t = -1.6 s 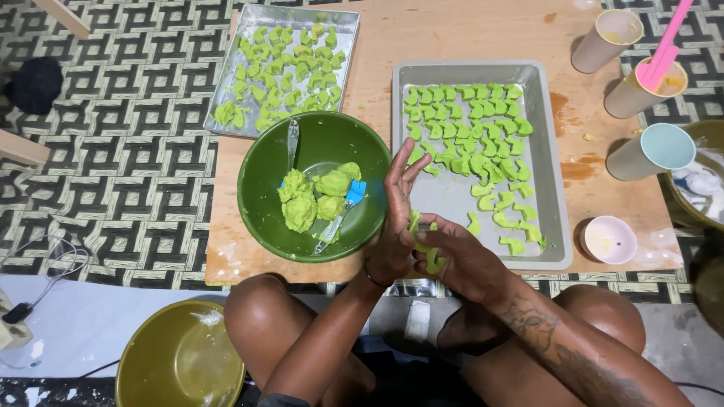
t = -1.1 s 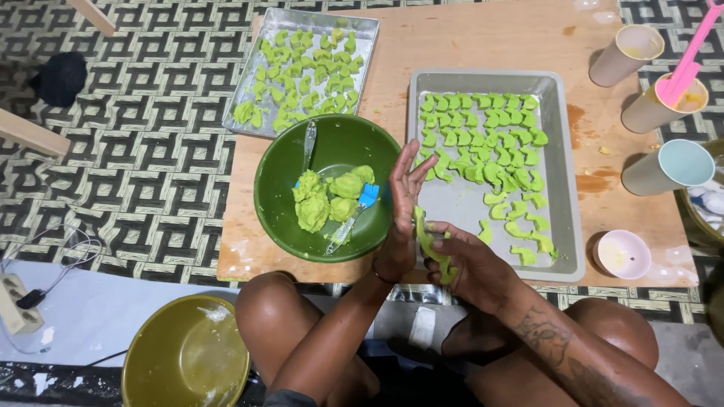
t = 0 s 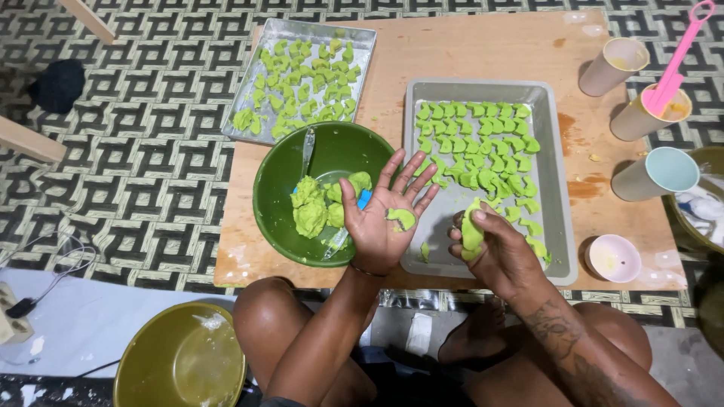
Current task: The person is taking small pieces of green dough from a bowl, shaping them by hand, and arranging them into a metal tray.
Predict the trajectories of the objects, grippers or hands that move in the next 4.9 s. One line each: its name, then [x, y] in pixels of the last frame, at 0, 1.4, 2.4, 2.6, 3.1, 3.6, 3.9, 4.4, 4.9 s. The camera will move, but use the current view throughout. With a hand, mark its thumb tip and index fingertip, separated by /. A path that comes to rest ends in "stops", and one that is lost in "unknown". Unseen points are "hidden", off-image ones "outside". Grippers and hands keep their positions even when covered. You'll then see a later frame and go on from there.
small metal crescent cutter: [400, 218] [387, 215] [363, 204] [371, 208] [410, 226] [412, 226] [445, 201] [457, 211] [457, 228]
lump of green dough: [472, 230] [440, 228] [459, 189] [420, 205] stops
green dough crescent: [400, 218] [387, 215] [363, 204] [371, 208] [410, 226] [414, 226] [447, 202] [455, 211] [455, 227]
left hand: [336, 181]/[401, 149] [319, 181]/[386, 142] [288, 178]/[354, 131] [299, 179]/[363, 135] [377, 187]/[411, 158] [373, 183]/[407, 158] [434, 200]/[427, 172] [449, 225]/[453, 199] [455, 236]/[460, 216]
right hand: [483, 214]/[467, 209] [428, 241]/[422, 228] [487, 170]/[464, 161] [442, 190]/[429, 178] [402, 238]/[405, 207] [410, 229]/[411, 209] [448, 200]/[449, 181] [466, 220]/[467, 202] [466, 231]/[469, 209]

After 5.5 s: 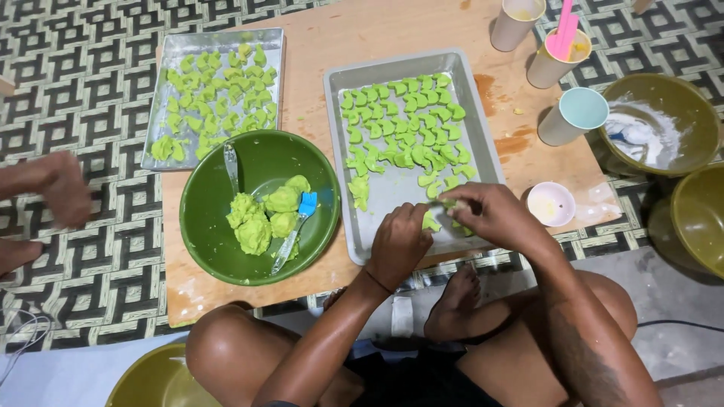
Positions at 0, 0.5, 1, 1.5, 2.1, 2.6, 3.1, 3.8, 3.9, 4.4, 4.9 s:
small metal crescent cutter: [432, 218] [422, 237] [415, 235] [415, 232] [416, 231] [411, 232] [412, 232] [405, 227] [404, 223] [388, 202] [389, 199]
green dough crescent: [430, 222] [421, 238] [415, 234] [409, 230] [410, 229] [408, 229] [408, 230] [401, 227] [402, 228] [405, 229] [419, 216]
left hand: [423, 231]/[425, 209] [411, 239]/[413, 227] [419, 242]/[411, 223] [410, 238]/[406, 222] [409, 234]/[406, 222] [409, 236]/[403, 223] [417, 234]/[406, 219] [404, 235]/[402, 221] [401, 231]/[401, 218] [385, 210]/[388, 191] [389, 210]/[390, 190]
right hand: [458, 216]/[442, 202] [440, 236]/[420, 236] [432, 237]/[420, 239] [436, 232]/[423, 229] [432, 240]/[428, 234] [425, 248]/[423, 235] [422, 246]/[416, 228] [442, 228]/[431, 211] [441, 226]/[432, 212] [414, 235]/[404, 220] [454, 190]/[453, 167]

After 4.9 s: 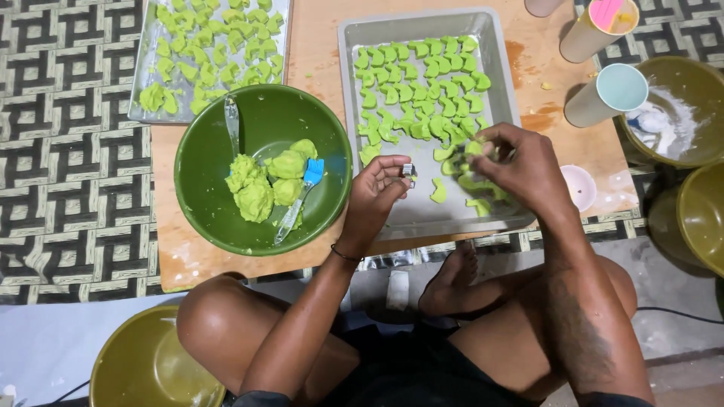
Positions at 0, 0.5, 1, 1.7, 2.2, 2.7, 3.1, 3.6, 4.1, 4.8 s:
small metal crescent cutter: [408, 172] [413, 180] hidden hidden hidden [408, 205] hidden hidden hidden hidden
lump of green dough: [369, 154] [369, 154] [370, 167] [374, 186] [378, 181] [455, 117] [367, 200] [351, 209] [358, 211] [371, 217]
left hand: [408, 184]/[408, 161] [411, 190]/[408, 170] [336, 184]/[319, 153] [236, 179]/[236, 153] [242, 168]/[297, 119] [230, 170]/[294, 114] [304, 176]/[347, 123] [307, 165]/[358, 132] [360, 167]/[375, 137] [397, 222]/[401, 165]
right hand: [478, 165]/[479, 141] [472, 175]/[471, 159] [391, 175]/[371, 155] [385, 203]/[367, 166] [379, 189]/[372, 167] [488, 113]/[466, 102] [377, 217]/[368, 181] [373, 218]/[360, 181] [376, 204]/[370, 186] [409, 248]/[400, 156]

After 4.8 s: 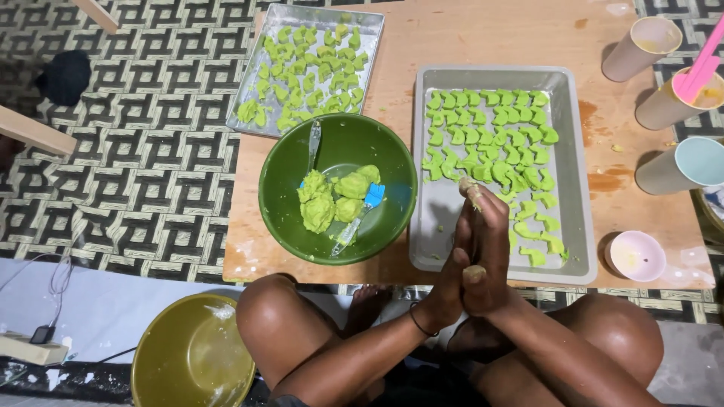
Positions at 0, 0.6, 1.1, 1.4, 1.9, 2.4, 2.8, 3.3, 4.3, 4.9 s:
small metal crescent cutter: hidden hidden hidden hidden hidden hidden hidden [458, 241] [464, 203] [431, 235]
lump of green dough: [436, 240] [445, 247] [465, 263] [473, 258] [461, 258] [435, 245] [416, 236] [397, 227] [397, 224] [421, 239]
left hand: [459, 248]/[466, 198] [385, 200]/[445, 161] [411, 231]/[454, 172] [432, 248]/[454, 171] [440, 250]/[460, 171] [460, 207]/[447, 156] [471, 216]/[482, 171] [368, 177]/[418, 146] [342, 178]/[414, 146] [383, 188]/[446, 165]
right hand: [475, 272]/[473, 188] [530, 253]/[514, 172] [494, 263]/[491, 176] [543, 245]/[533, 169] [562, 194]/[535, 149] [468, 205]/[489, 159] [524, 195]/[524, 143] [468, 248]/[459, 225] [466, 215]/[466, 191] [427, 245]/[425, 224]

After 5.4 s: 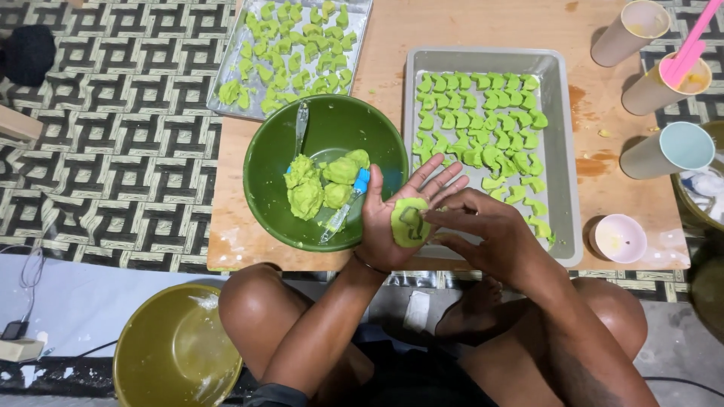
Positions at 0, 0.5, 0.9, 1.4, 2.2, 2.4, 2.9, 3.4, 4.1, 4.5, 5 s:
small metal crescent cutter: [412, 222] [417, 226] [417, 226] [416, 226] [417, 228] [424, 232] [430, 238] [427, 240] [420, 239] [415, 232] [410, 227]
lump of green dough: [409, 223] [410, 227] [410, 226] [410, 226] [414, 228] [423, 233] [426, 241] [427, 240] [426, 236] [424, 233] [420, 229]
left hand: [365, 168]/[439, 154] [375, 169]/[441, 160] [375, 170]/[440, 161] [373, 169]/[440, 159] [372, 176]/[430, 164] [381, 177]/[437, 166] [410, 183]/[445, 172] [412, 186]/[446, 175] [390, 174]/[441, 159] [378, 169]/[432, 159] [365, 170]/[420, 152]
right hand: [440, 239]/[425, 217] [425, 239]/[422, 220] [427, 241]/[420, 222] [428, 241]/[418, 221] [422, 237]/[417, 220] [438, 227]/[428, 199] [440, 229]/[428, 217] [447, 234]/[435, 219] [439, 245]/[430, 218] [434, 248]/[427, 226] [427, 249]/[420, 223]

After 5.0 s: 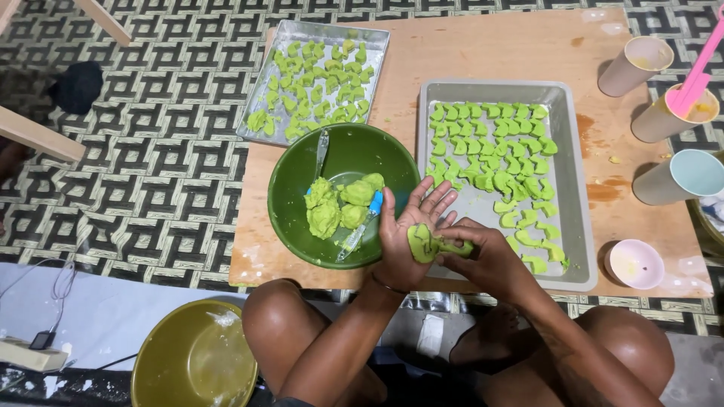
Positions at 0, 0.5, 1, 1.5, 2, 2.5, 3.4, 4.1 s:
small metal crescent cutter: [422, 242] [419, 239] [417, 241] [422, 246] [405, 232] [369, 221] [353, 218] [408, 230]
lump of green dough: [431, 244] [431, 245] [429, 251] [435, 269] [470, 252] [514, 227] hidden hidden
green dough crescent: hidden hidden hidden hidden [405, 232] [369, 221] [353, 218] hidden
left hand: [379, 187]/[431, 172] [373, 194]/[422, 165] [371, 212]/[411, 162] [425, 285]/[421, 180] [349, 209]/[405, 164] [301, 199]/[366, 149] [287, 200]/[342, 142] [410, 200]/[396, 161]
right hand: [438, 263]/[431, 238] [429, 266]/[432, 239] [422, 275]/[421, 248] [433, 262]/[420, 264] [474, 229]/[465, 238] [517, 190]/[509, 184] [410, 223]/[402, 176] [407, 241]/[407, 217]

